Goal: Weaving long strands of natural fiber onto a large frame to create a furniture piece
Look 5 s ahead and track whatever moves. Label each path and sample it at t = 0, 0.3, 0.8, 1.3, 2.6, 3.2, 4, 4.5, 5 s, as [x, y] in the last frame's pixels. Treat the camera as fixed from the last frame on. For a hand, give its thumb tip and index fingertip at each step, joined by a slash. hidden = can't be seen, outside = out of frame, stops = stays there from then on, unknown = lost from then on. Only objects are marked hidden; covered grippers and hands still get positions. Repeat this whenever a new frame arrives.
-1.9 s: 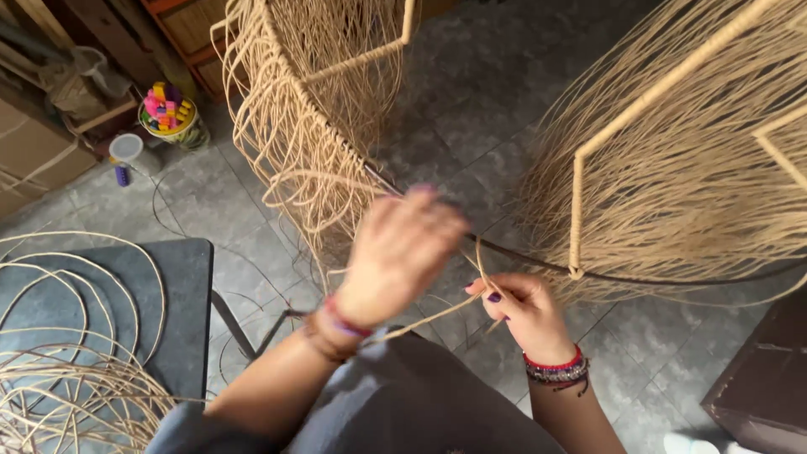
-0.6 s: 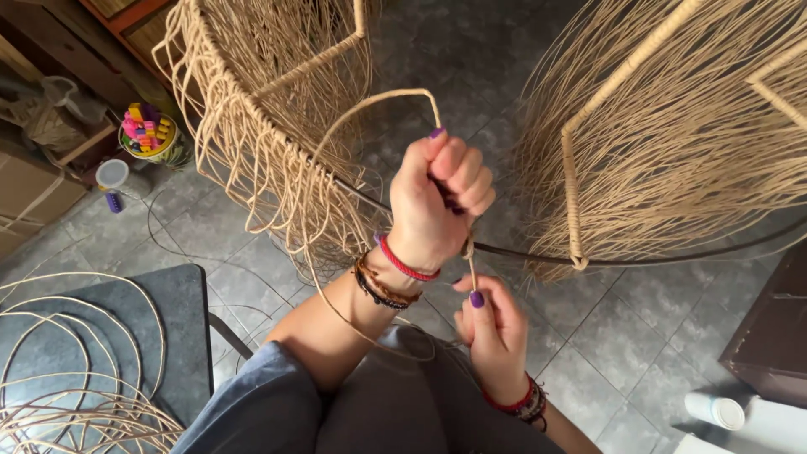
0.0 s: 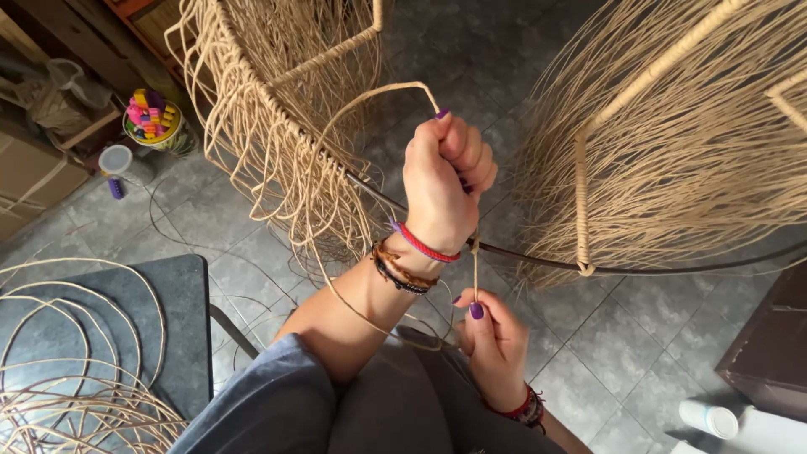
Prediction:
long tan fiber strand: [385, 88] [316, 271] [327, 256] [251, 239] [410, 301] hidden hidden hidden hidden
long tan fiber strand: hidden hidden hidden hidden hidden hidden [47, 405] [132, 383] [129, 397]
round metal frame with fiber fringe: [391, 204] [391, 204] [381, 215] [366, 200] [187, 246] stops
left hand: [451, 119]/[443, 162] [431, 270]/[443, 297] [388, 293]/[378, 328] [333, 241]/[343, 273] [353, 351]/[333, 295] outside outside outside outside/[6, 437]
right hand: [479, 305]/[458, 304] [472, 320]/[455, 311] [471, 254]/[478, 257] [468, 248]/[479, 248] [427, 363]/[411, 321] [167, 449]/[137, 438] [174, 371]/[161, 358] [275, 306]/[269, 308] [242, 363]/[239, 364]

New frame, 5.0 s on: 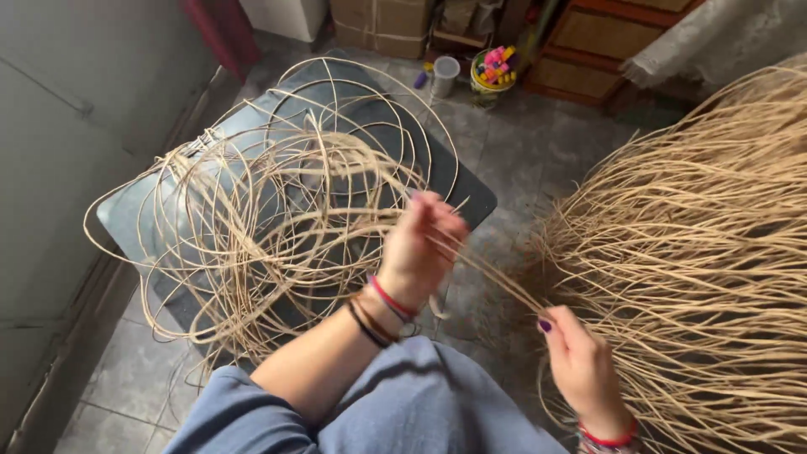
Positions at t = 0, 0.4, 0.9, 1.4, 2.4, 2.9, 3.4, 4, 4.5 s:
long tan fiber strand: [489, 270] [457, 269] [437, 259] [448, 280] [442, 274] [432, 267] [432, 294] [478, 262] [473, 271]
left hand: [425, 203]/[441, 219] [419, 214]/[439, 216] [362, 210]/[371, 220] [364, 219]/[379, 185] [419, 229]/[447, 252] [426, 235]/[469, 232] [406, 223]/[447, 220] [463, 268]/[472, 267] [439, 249]/[458, 282]
right hand: [544, 327]/[539, 324] [483, 293]/[473, 302] [486, 299]/[485, 278] [527, 322]/[537, 290] [462, 306]/[453, 300] [464, 286]/[453, 267] [457, 299]/[451, 282] [500, 293]/[487, 303] [495, 302]/[480, 304]

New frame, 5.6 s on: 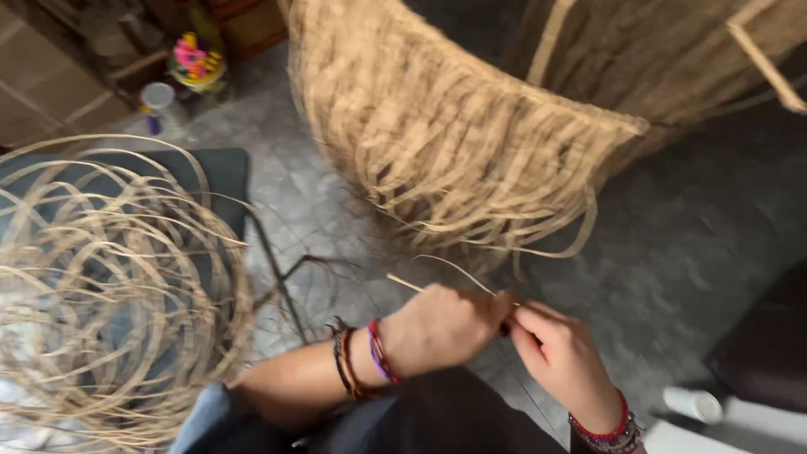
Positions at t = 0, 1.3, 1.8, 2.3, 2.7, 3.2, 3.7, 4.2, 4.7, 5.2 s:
long tan fiber strand: [485, 288] [652, 273] [690, 224] [703, 207] [687, 191] [760, 150] [708, 170] [733, 159] [740, 210] [734, 177]
left hand: [487, 318]/[507, 294] [616, 276]/[617, 276] [683, 241]/[661, 231] [712, 215]/[696, 207] [657, 202]/[649, 204] [776, 221]/[751, 201] [673, 154]/[673, 126] [778, 173]/[770, 173] [728, 138]/[723, 134] [606, 173]/[620, 162]
right hand: [517, 325]/[511, 328] [678, 283]/[678, 289] [704, 223]/[706, 231] [715, 203]/[720, 208] [728, 189]/[723, 197] outside/[789, 130] [719, 124]/[715, 113] [721, 195]/[705, 184] [722, 168]/[712, 169] [700, 174]/[694, 180]

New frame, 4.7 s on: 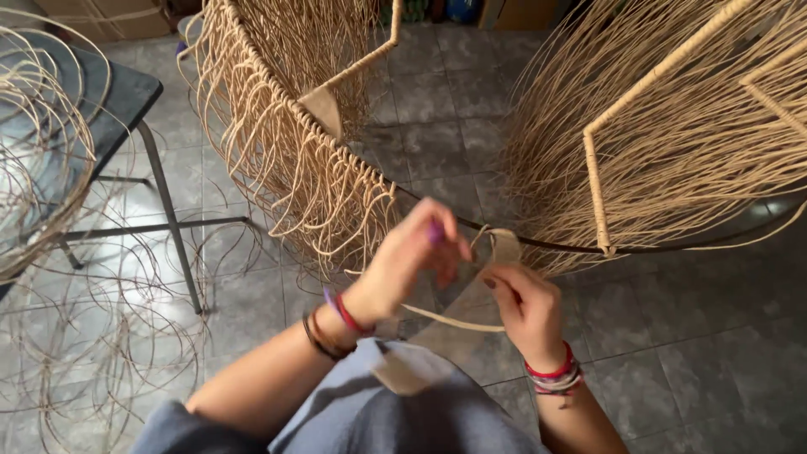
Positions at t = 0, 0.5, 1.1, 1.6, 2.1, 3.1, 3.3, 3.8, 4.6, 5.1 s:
long tan fiber strand: [460, 322] [485, 286] [461, 247] [423, 238] [398, 223] [313, 32] [313, 36] [358, 201] [295, 177] [315, 216]
round metal frame with fiber fringe: [422, 199] [422, 199] [422, 199] [422, 199] [422, 199] [422, 199] [422, 199] [422, 199] [362, 170] [410, 87]
left hand: [443, 228]/[461, 226] [319, 212]/[334, 206] [383, 191]/[400, 186] [292, 185]/[297, 172] [286, 199]/[290, 153] [353, 60]/[341, 103] [360, 64]/[352, 102] [318, 208]/[321, 255] [299, 186]/[312, 209] [290, 241]/[299, 198]
right hand: [493, 274]/[483, 269] [488, 273]/[478, 277] [463, 271]/[453, 265] [420, 262]/[408, 253] [401, 241]/[383, 235] [375, 247]/[360, 256] [380, 257]/[366, 268] [372, 278]/[369, 282] [404, 204]/[406, 198] [343, 233]/[349, 190]

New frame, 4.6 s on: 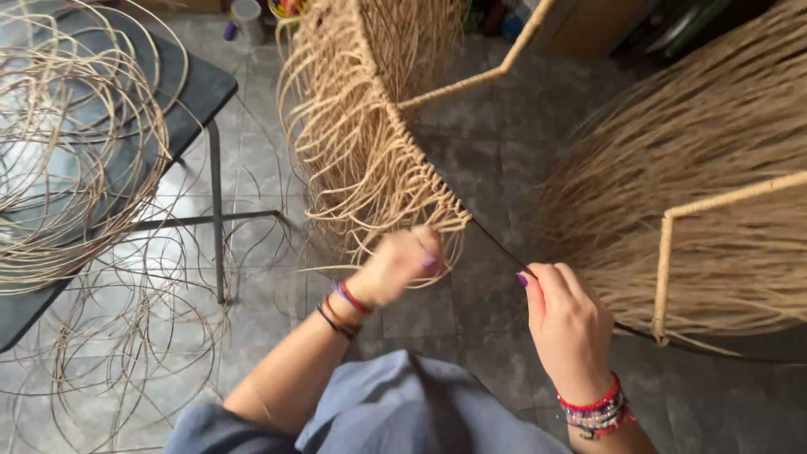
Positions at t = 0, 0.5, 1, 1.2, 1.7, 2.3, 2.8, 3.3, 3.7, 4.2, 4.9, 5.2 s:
long tan fiber strand: [422, 233] [429, 270] hidden hidden hidden hidden hidden hidden hidden hidden hidden hidden
round metal frame with fiber fringe: [479, 227] [461, 102] stops
left hand: [427, 243]/[428, 263] [402, 293]/[411, 247] [135, 280]/[148, 248] [31, 255]/[43, 224] outside outside outside outside outside outside outside [13, 181]/[20, 154]
right hand: [528, 274]/[529, 267] [479, 307]/[496, 266] [183, 289]/[156, 250] [95, 263]/[63, 225] [46, 120]/[2, 97] outside outside outside outside outside outside outside

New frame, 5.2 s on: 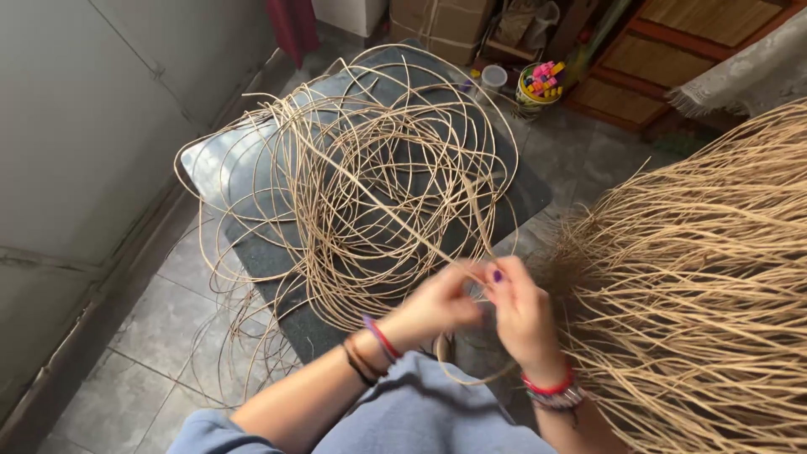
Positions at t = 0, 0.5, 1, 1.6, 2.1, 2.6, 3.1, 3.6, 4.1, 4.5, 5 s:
long tan fiber strand: [435, 250] [444, 271] [495, 288] [542, 341] [537, 317] [447, 265] [435, 241] [527, 320] [615, 437] outside outside
left hand: [476, 309]/[483, 284] [488, 298]/[491, 285] [550, 330]/[558, 350] [634, 417]/[632, 442] [576, 338]/[582, 362] [471, 272]/[480, 295] [457, 256]/[469, 275] [489, 251]/[499, 274] [621, 384]/[633, 405] outside outside
right hand: [497, 278]/[488, 278] [537, 330]/[527, 338] outside/[612, 452] outside [616, 422]/[605, 408] [517, 317]/[507, 312] [493, 292]/[483, 283] [569, 365]/[556, 359] outside outside outside

